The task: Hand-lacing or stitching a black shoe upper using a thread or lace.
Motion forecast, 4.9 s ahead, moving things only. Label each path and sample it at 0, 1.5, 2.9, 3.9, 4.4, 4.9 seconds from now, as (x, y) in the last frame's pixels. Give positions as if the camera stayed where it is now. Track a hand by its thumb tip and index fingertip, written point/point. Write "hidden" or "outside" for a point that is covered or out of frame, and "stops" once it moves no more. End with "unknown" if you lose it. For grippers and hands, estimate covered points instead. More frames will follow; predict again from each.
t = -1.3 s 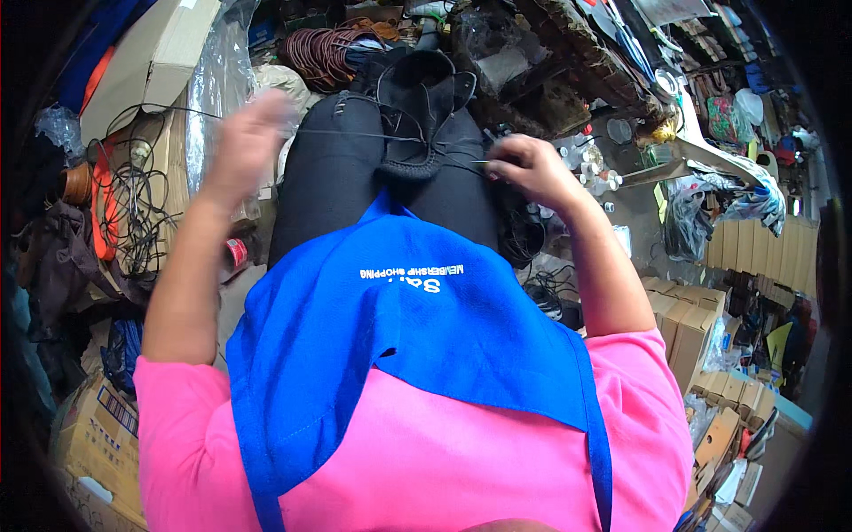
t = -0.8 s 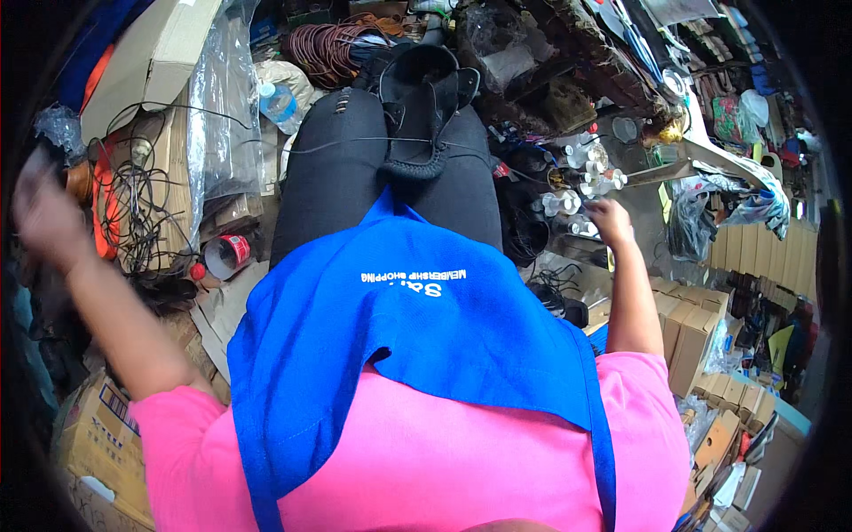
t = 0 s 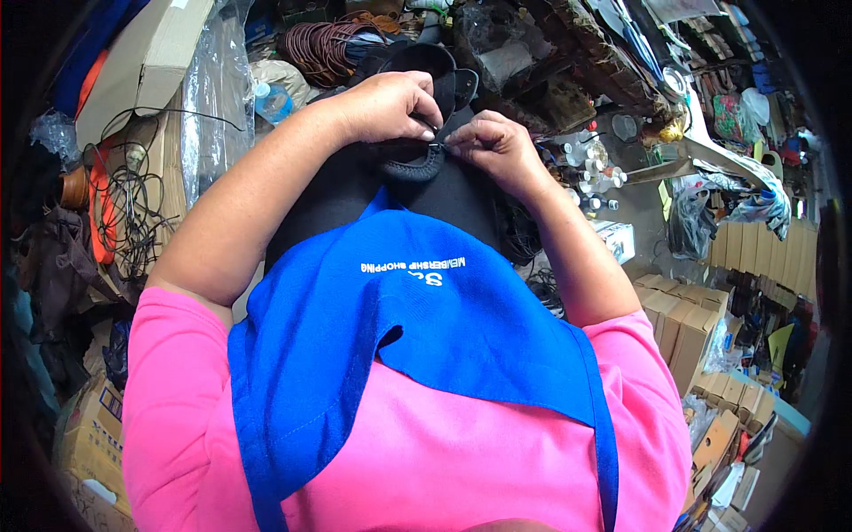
left hand: (423, 138)/(431, 125) (374, 171)/(382, 138) (391, 182)/(412, 153) (415, 116)/(430, 94) (433, 121)/(436, 107) (425, 133)/(442, 115)
right hand: (459, 154)/(450, 141) (471, 131)/(461, 144) (466, 136)/(472, 128) (485, 155)/(472, 138) (479, 149)/(463, 133) (476, 147)/(458, 134)

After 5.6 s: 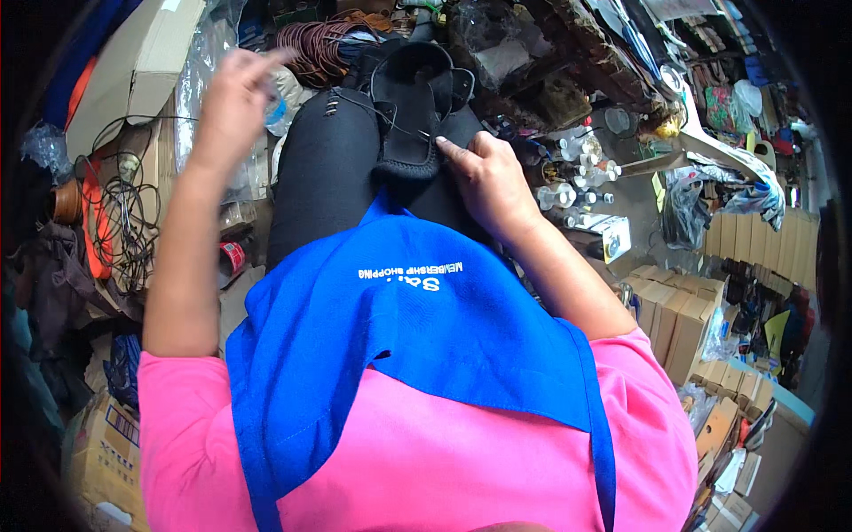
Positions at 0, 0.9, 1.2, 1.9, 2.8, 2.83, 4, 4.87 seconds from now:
black thread with needles: (403, 126) (422, 138) (422, 137) (427, 139) (434, 134) (433, 135) (408, 134) (409, 136)
left hand: (265, 90)/(288, 64) (387, 141)/(402, 132) (384, 141)/(402, 136) (395, 151)/(407, 137) (386, 142)/(387, 135) (388, 141)/(389, 133) (315, 141)/(321, 134) unknown
right hand: (461, 168)/(442, 145) (461, 141)/(442, 135) (460, 140)/(443, 135) (456, 154)/(441, 136) (457, 136)/(460, 134) (458, 139)/(460, 135) (501, 118)/(502, 119) (608, 206)/(609, 199)

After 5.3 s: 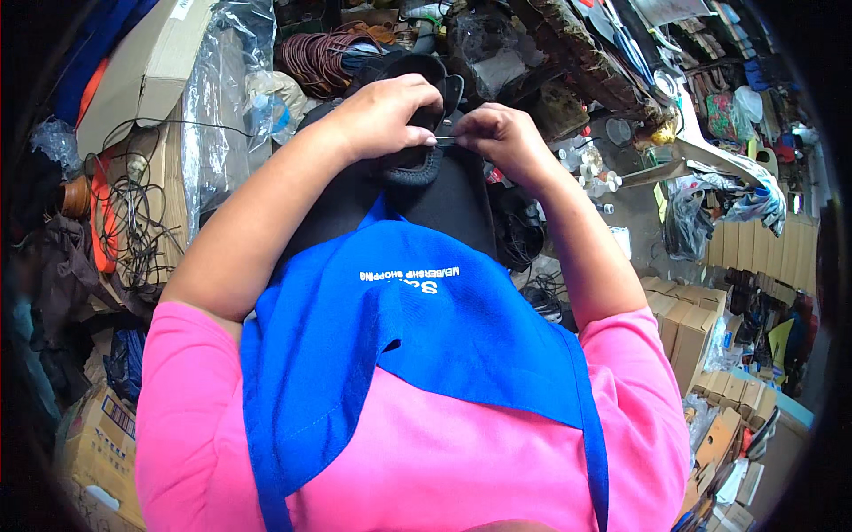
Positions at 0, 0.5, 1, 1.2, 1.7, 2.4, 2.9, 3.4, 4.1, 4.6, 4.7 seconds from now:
black thread with needles: (445, 138) (441, 143) (438, 147) (435, 147) (425, 139) (440, 136) (413, 143) (455, 156) (462, 175) (444, 168) (447, 174)
left hand: (426, 135)/(436, 109) (425, 144)/(428, 131) (421, 149)/(433, 139) (411, 150)/(430, 140) (414, 140)/(428, 123) (379, 84)/(374, 108) (327, 75)/(323, 110) (479, 88)/(418, 47) (440, 147)/(454, 107) (440, 148)/(448, 107) (440, 148)/(448, 111)
right hand: (466, 146)/(460, 133) (460, 145)/(453, 134) (462, 161)/(449, 151) (456, 161)/(449, 156) (439, 148)/(437, 142) (508, 92)/(485, 100) (517, 121)/(516, 153) (517, 131)/(508, 145) (493, 156)/(492, 143) (452, 185)/(466, 183) (458, 191)/(478, 190)

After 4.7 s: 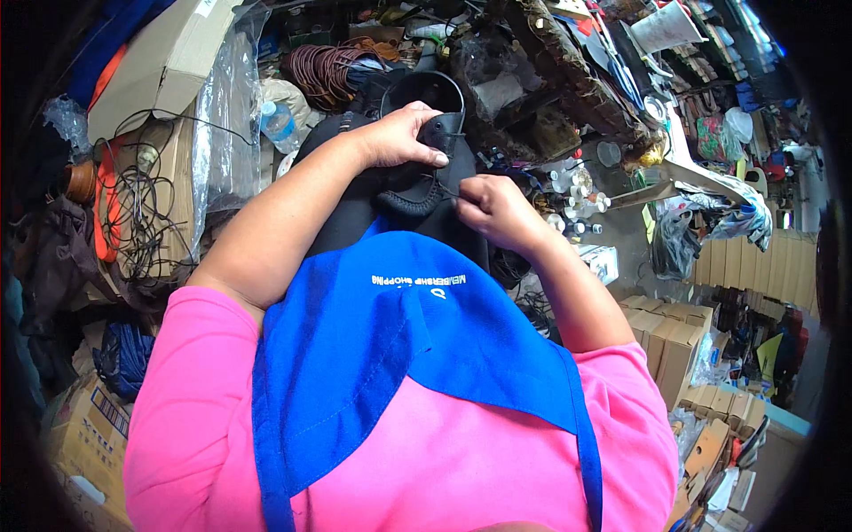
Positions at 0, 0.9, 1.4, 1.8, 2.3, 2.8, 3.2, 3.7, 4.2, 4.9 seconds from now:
black thread with needles: (446, 190) (449, 175) (448, 172) (446, 173) (438, 176) (407, 174) (426, 172) stops
left hand: (440, 165)/(448, 130) (435, 159)/(438, 150) (433, 160)/(439, 152) (433, 163)/(442, 153) (422, 165)/(437, 144) (369, 173)/(378, 166) (393, 167)/(409, 161) (391, 169)/(407, 164) (403, 178)/(407, 170) (416, 176)/(416, 167)
right hand: (456, 206)/(475, 206) (476, 189)/(461, 173) (477, 185)/(460, 172) (475, 188)/(456, 176) (452, 185)/(449, 175) (454, 201)/(438, 178) (463, 184)/(443, 174) (459, 176)/(442, 170) (455, 188)/(438, 172) (436, 177)/(444, 174)

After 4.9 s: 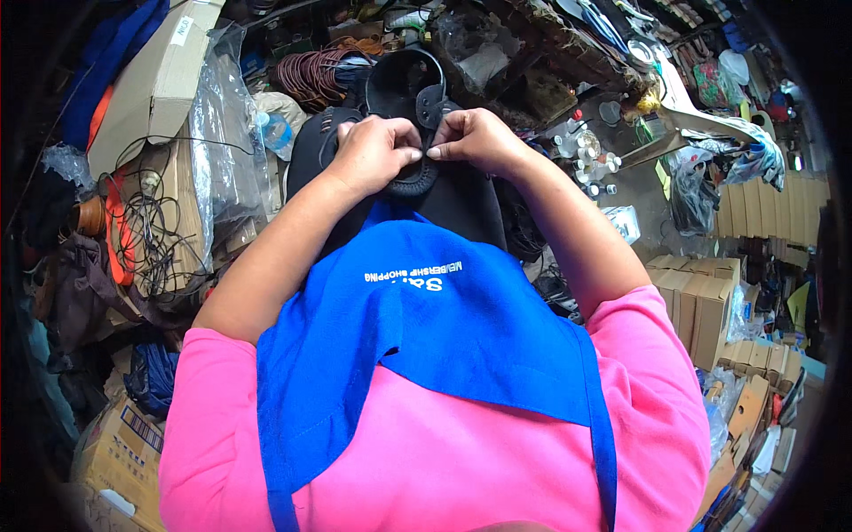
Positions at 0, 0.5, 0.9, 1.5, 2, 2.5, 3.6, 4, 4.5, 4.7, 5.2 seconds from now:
black thread with needles: (425, 153) (438, 146) (451, 144) (420, 150) (435, 142) (407, 146) (433, 152) (427, 148) (420, 144) (413, 149) (432, 147)
left hand: (412, 156)/(411, 148) (399, 151)/(399, 143) (409, 151)/(408, 146) (368, 163)/(379, 156) (424, 168)/(419, 176) (67, 215)/(65, 200) (410, 153)/(424, 142) (403, 155)/(415, 147) (410, 138)/(420, 109) (390, 159)/(389, 120) (347, 74)/(357, 111)
right hand: (433, 155)/(440, 150) (463, 161)/(467, 156) (488, 117)/(488, 112) (470, 148)/(459, 142) (435, 112)/(434, 121) (587, 195)/(588, 188) (454, 159)/(444, 151) (444, 162)/(443, 161) (432, 155)/(433, 146) (438, 154)/(449, 157) (504, 143)/(492, 134)

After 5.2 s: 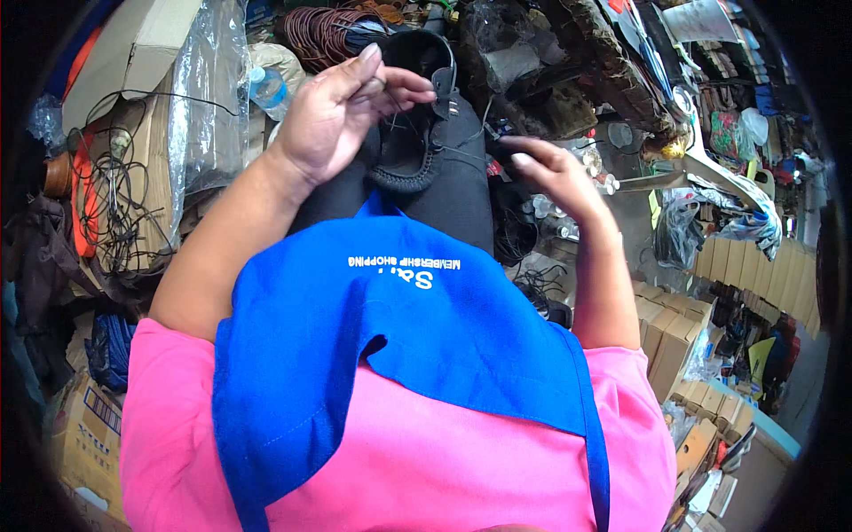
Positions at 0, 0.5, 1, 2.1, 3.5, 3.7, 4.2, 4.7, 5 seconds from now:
black leather shoe upper: (411, 110) (411, 110) (415, 105) (422, 101) (429, 108) stops
black thread with needles: (447, 146) (442, 145) (457, 146) (461, 156) (457, 137) (454, 137) (458, 138) (457, 141) (448, 138)
left hand: (372, 45)/(374, 92) (292, 46)/(296, 74) (390, 175)/(421, 157) (402, 189)/(427, 153) (439, 124)/(452, 115) (440, 124)/(455, 115) (435, 126)/(451, 119) (434, 130)/(452, 118) (432, 126)/(448, 110)
right hand: (523, 157)/(511, 142) (509, 178)/(502, 177) (523, 136)/(526, 122) (487, 173)/(503, 173) (484, 154)/(468, 136) (482, 152)/(466, 137) (481, 153)/(470, 138) (479, 150)/(466, 137) (460, 148)/(460, 137)

